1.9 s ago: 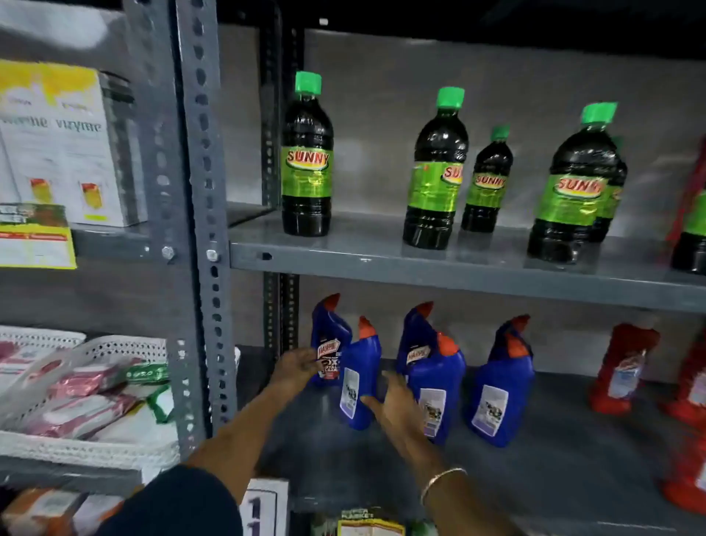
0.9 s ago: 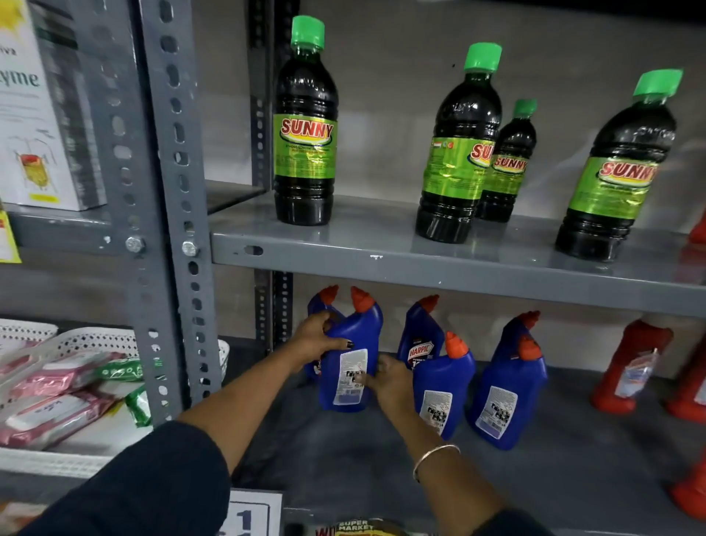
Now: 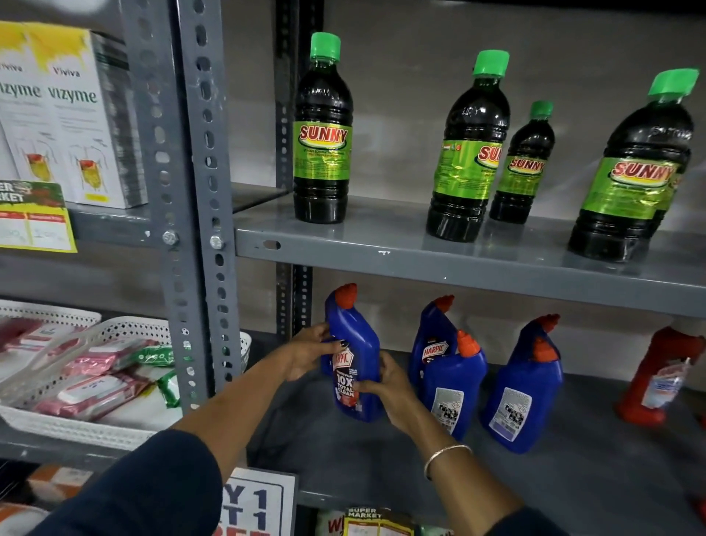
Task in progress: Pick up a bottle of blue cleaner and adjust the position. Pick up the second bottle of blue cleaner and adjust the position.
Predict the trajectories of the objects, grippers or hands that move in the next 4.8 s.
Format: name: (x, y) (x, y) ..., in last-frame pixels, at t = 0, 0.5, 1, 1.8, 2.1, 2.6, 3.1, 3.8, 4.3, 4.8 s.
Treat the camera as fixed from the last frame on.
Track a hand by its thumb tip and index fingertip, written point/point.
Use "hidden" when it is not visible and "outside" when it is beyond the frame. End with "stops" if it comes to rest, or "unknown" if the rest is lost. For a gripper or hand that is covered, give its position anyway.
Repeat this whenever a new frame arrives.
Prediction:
blue Harpic bottle with orange cap: (353, 356) (351, 381) (351, 380) (348, 374) stops
blue Harpic bottle with orange cap: (455, 387) (455, 387) (455, 387) (449, 390) (451, 385) (457, 352) (453, 367) (436, 388) (441, 384) (441, 384)
left hand: (346, 350)/(345, 332) (350, 376)/(340, 355) (354, 377)/(337, 348) (444, 387)/(440, 354) (449, 381)/(441, 360) (467, 345)/(439, 330) (443, 350)/(432, 326) (442, 383)/(421, 356) (485, 346)/(471, 307) (515, 390)/(509, 364)
right hand: (352, 390)/(360, 360) (359, 412)/(366, 389) (365, 413)/(374, 392) (444, 427)/(457, 414) (452, 421)/(456, 406) (427, 400)/(469, 368) (445, 411)/(439, 380) (442, 428)/(440, 400) (528, 416)/(538, 414) (516, 426)/(524, 405)

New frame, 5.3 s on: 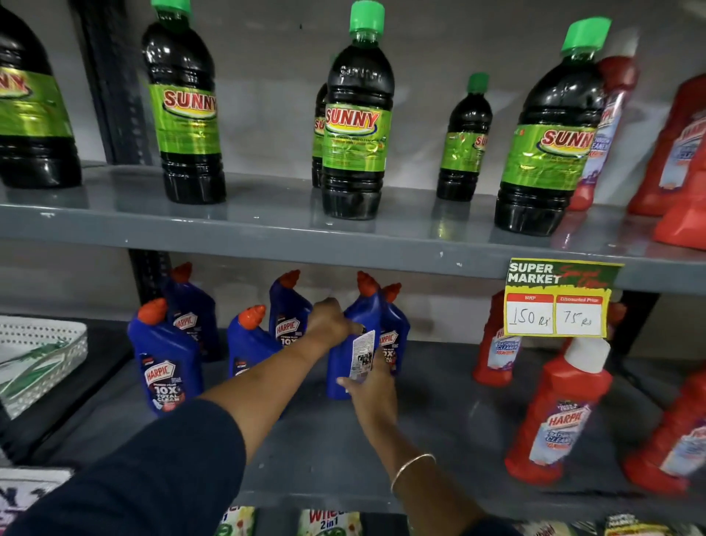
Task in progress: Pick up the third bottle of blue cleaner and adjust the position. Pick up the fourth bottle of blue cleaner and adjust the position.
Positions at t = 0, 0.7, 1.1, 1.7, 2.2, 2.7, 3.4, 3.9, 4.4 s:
blue Harpic bottle with orange cap: (253, 351) (253, 351) (253, 351) (253, 351) (253, 351) (255, 365) (246, 397) stops
blue Harpic bottle with orange cap: (357, 339) (345, 361) (345, 365) (345, 388) (347, 400) stops
left hand: (364, 331)/(342, 322) (341, 353)/(336, 330) (341, 363)/(332, 343) (329, 403)/(324, 392) (294, 389)/(286, 381) (243, 369)/(239, 358) (229, 405)/(222, 385) (132, 359)/(121, 345) (145, 351)/(148, 344)
right hand: (339, 379)/(372, 348) (345, 399)/(349, 361) (350, 400)/(357, 369) (348, 426)/(357, 400) (327, 469)/(346, 480) (262, 386)/(282, 369) (257, 419)/(279, 404) (176, 421)/(181, 414) (176, 389)/(198, 379)

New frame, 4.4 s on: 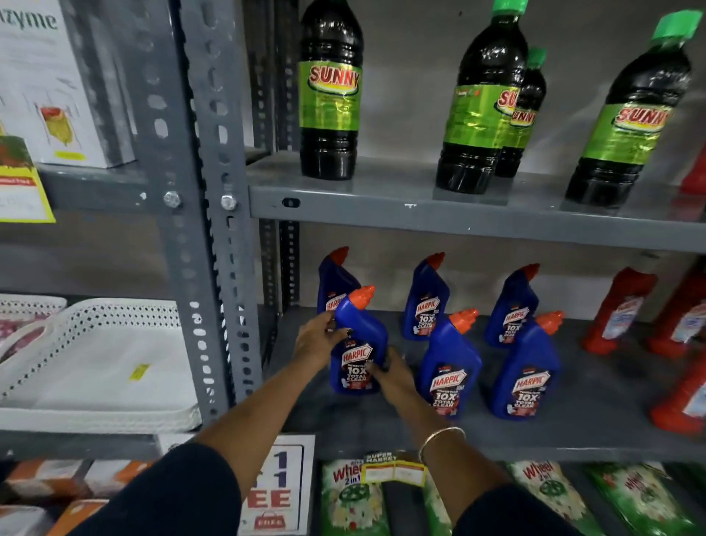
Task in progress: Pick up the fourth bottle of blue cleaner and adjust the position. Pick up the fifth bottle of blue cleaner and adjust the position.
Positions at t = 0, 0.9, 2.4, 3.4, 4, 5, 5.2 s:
blue Harpic bottle with orange cap: (357, 345) (349, 372) (338, 373) stops
blue Harpic bottle with orange cap: (449, 368) (449, 368) (455, 369) (476, 379) stops
blue Harpic bottle with orange cap: (526, 370) (526, 370) (526, 370) (526, 370) (551, 372) (558, 375) (560, 378)
left hand: (348, 330)/(343, 324) (338, 368)/(332, 342) (455, 356)/(438, 331) (525, 343)/(510, 302) (564, 360)/(538, 337) (559, 390)/(542, 370) (560, 393)/(543, 371)
right hand: (367, 365)/(376, 355) (357, 392)/(368, 378) (464, 380)/(468, 368) (549, 383)/(575, 375) (561, 393)/(556, 371) (578, 417)/(567, 388) (578, 418)/(571, 392)

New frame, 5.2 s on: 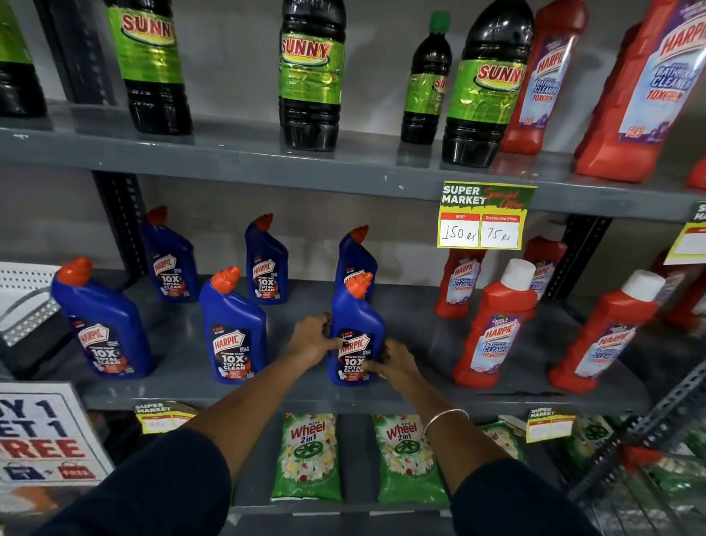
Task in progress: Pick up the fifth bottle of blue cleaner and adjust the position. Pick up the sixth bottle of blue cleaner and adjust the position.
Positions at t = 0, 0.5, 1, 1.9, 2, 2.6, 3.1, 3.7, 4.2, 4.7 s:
blue Harpic bottle with orange cap: (104, 325) (104, 325) (104, 325) (104, 325) (104, 325) (115, 324) stops
blue Harpic bottle with orange cap: (233, 329) (233, 329) (237, 329) (243, 328) (243, 329) (250, 330) stops
left hand: (341, 345)/(338, 326) (343, 349)/(330, 313) (229, 365)/(218, 341) (236, 365)/(224, 338) (238, 368)/(218, 338) (109, 345)/(88, 323) (105, 349)/(102, 324) stops
right hand: (361, 369)/(371, 347) (361, 374)/(375, 348) (355, 377)/(367, 356) (353, 374)/(363, 356) (352, 376)/(365, 357) (269, 358)/(294, 344) (240, 371)/(263, 352) (236, 369)/(261, 349) (241, 372)/(262, 352) (245, 375)/(263, 353)

